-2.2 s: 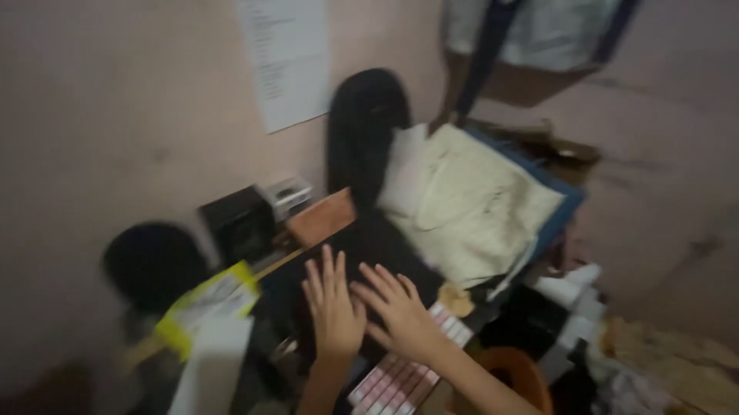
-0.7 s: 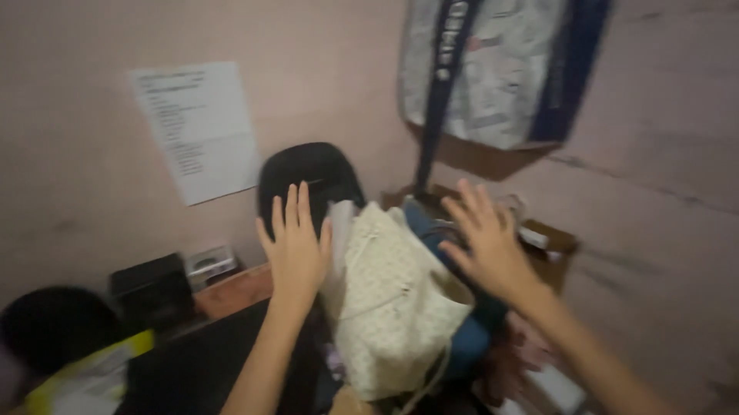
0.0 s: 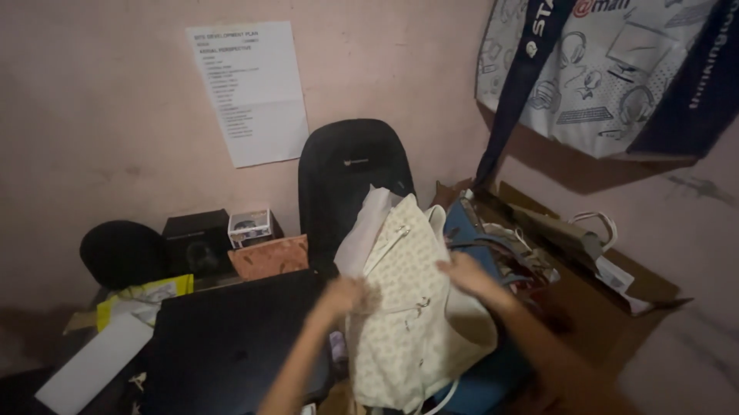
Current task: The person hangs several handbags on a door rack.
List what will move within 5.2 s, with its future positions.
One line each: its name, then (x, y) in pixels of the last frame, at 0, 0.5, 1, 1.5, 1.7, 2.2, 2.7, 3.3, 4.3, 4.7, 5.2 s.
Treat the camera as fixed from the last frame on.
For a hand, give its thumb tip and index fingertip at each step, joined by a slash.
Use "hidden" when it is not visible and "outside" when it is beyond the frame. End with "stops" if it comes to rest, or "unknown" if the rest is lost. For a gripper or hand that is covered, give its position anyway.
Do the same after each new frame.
cream patterned tote bag: (410, 305) (390, 298) (376, 312) (379, 309) (383, 309) (393, 305) (373, 301) (390, 305) (390, 287) (386, 283) (392, 278)
left hand: (370, 298)/(361, 289) (382, 263)/(385, 269) (378, 238)/(372, 227) (381, 258)/(378, 246) (375, 256)/(374, 248) (345, 269)/(342, 261) (319, 275)/(313, 264) (340, 260)/(312, 242) (351, 250)/(339, 270) (340, 250)/(317, 249) (367, 220)/(364, 217)
right hand: (436, 264)/(442, 266) (414, 252)/(399, 247) (428, 274)/(418, 278) (382, 267)/(381, 263) (404, 264)/(412, 267) (447, 271)/(448, 268) (416, 265)/(417, 263) (420, 240)/(418, 226) (363, 254)/(373, 225) (375, 234)/(377, 230) (380, 236)/(380, 238)

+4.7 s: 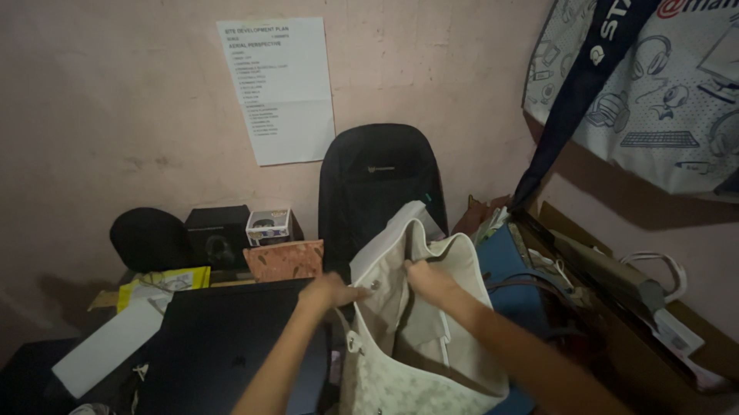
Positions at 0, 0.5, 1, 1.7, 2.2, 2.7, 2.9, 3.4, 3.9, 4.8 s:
cream patterned tote bag: (421, 334) (429, 327) (430, 331) (436, 325) (450, 332) (449, 344) (446, 340) (429, 351) (431, 353) (427, 357)
left hand: (367, 296)/(340, 289) (402, 257)/(398, 252) (424, 262)/(423, 258) (412, 265)/(412, 267) (406, 286)/(411, 285) (401, 283)/(405, 278) (393, 273)/(381, 250) (425, 292)/(425, 279) (433, 289)/(438, 284) (433, 297)/(432, 290)
right hand: (410, 274)/(413, 269) (416, 281)/(416, 282) (428, 273)/(425, 271) (430, 272)/(427, 270) (420, 322)/(418, 321) (497, 298)/(499, 288) (508, 318)/(518, 320) (450, 291)/(443, 291) (452, 294)/(447, 295) (446, 315)/(436, 323)

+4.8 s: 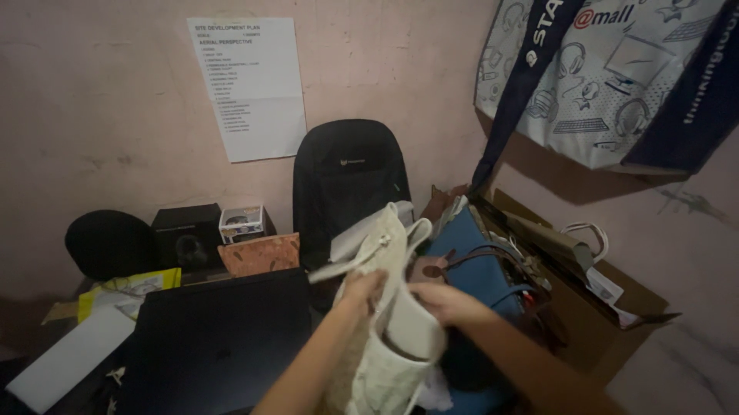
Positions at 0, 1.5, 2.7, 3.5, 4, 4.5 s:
cream patterned tote bag: (383, 329) (377, 322) (414, 332) (456, 301) (478, 247) (561, 238)
left hand: (386, 274)/(385, 270) (407, 208)/(408, 199) (364, 190)/(375, 193) (348, 288)/(364, 288) (370, 301)/(373, 280) (413, 298)/(417, 287)
right hand: (398, 287)/(389, 296) (398, 174)/(396, 185) (439, 230)/(439, 228) (486, 186)/(472, 177) (550, 149)/(543, 139) (728, 105)/(704, 61)

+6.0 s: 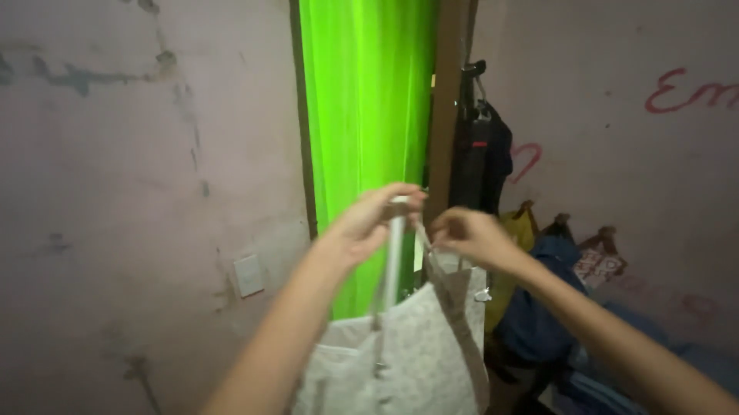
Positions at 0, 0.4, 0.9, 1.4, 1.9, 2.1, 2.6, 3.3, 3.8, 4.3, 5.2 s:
cream patterned tote bag: (393, 357) (455, 348) (469, 306) (510, 243) (530, 179) (504, 172) (499, 171) (510, 184) hidden hidden hidden
left hand: (413, 188)/(419, 194) (488, 178)/(486, 183) (455, 182)/(494, 158) (519, 127)/(501, 136) (511, 66)/(498, 78) (490, 61)/(477, 77) (473, 91)/(470, 94) (481, 112)/(492, 90) (350, 171)/(349, 115) unknown
right hand: (439, 243)/(434, 229) (457, 240)/(465, 230) (511, 153)/(503, 161) (559, 82)/(563, 68) (537, 47)/(538, 48) (502, 48)/(499, 48) (485, 77)/(481, 79) (510, 76)/(520, 52) (380, 129)/(390, 82) outside outside

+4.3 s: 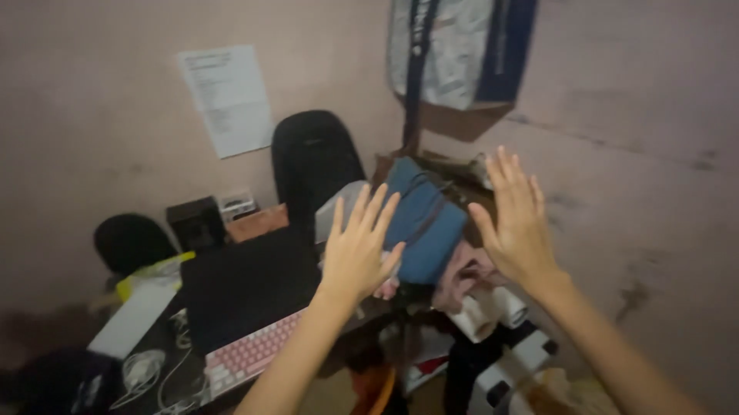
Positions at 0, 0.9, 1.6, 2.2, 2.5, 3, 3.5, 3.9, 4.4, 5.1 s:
blue leather tote bag: (421, 225) (403, 223) (410, 228) (410, 228) (410, 228) (410, 228) (410, 228) (405, 230) (399, 235) (377, 235)
small pink handbag with brown handles and plush charm: (342, 244) (342, 244) (343, 227) (336, 204) (332, 186) (316, 202) (327, 194) (328, 226) (315, 227) (320, 217)
left hand: (401, 247)/(394, 194) (369, 226)/(358, 205) (326, 211)/(335, 221) (313, 178)/(316, 179) (313, 145)/(317, 154) (302, 164)/(293, 163) (312, 201)/(299, 177) (328, 228)/(327, 214) (338, 236)/(338, 225) (374, 196)/(354, 179)
right hand: (473, 208)/(492, 160) (427, 203)/(437, 205) (336, 144)/(330, 131) (352, 181)/(343, 151) (344, 182)/(336, 157) (323, 189)/(316, 154) (332, 192)/(323, 168) (389, 177)/(392, 170) (391, 195)/(404, 191) (355, 180)/(360, 185)

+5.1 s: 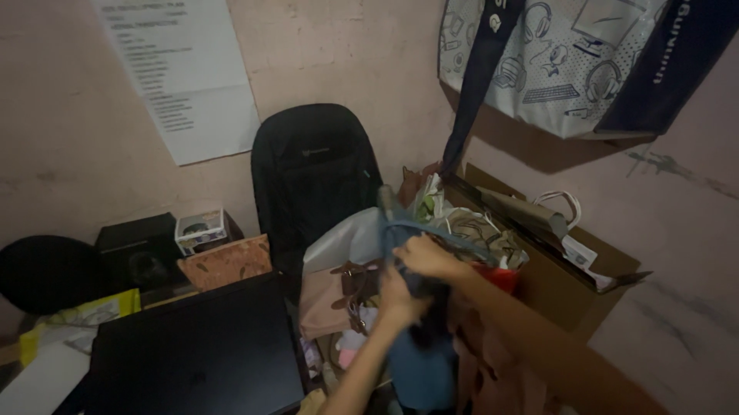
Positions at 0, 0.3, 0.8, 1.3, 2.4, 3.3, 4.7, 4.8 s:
blue leather tote bag: (418, 317) (422, 311) (419, 301) (385, 283) (289, 279) (342, 281) (526, 392) (550, 411)
left hand: (432, 291)/(396, 253) (413, 293)/(388, 274) (401, 271)/(388, 268) (361, 246)/(347, 240) (202, 281)/(183, 242) (215, 139)/(231, 166) (547, 137)/(543, 196) (671, 167)/(634, 204)
right hand: (397, 253)/(403, 257) (420, 259)/(413, 246) (481, 325)/(496, 309) (460, 302)/(462, 288) (363, 260)/(354, 260) (441, 252)/(467, 226) outside/(696, 208) outside

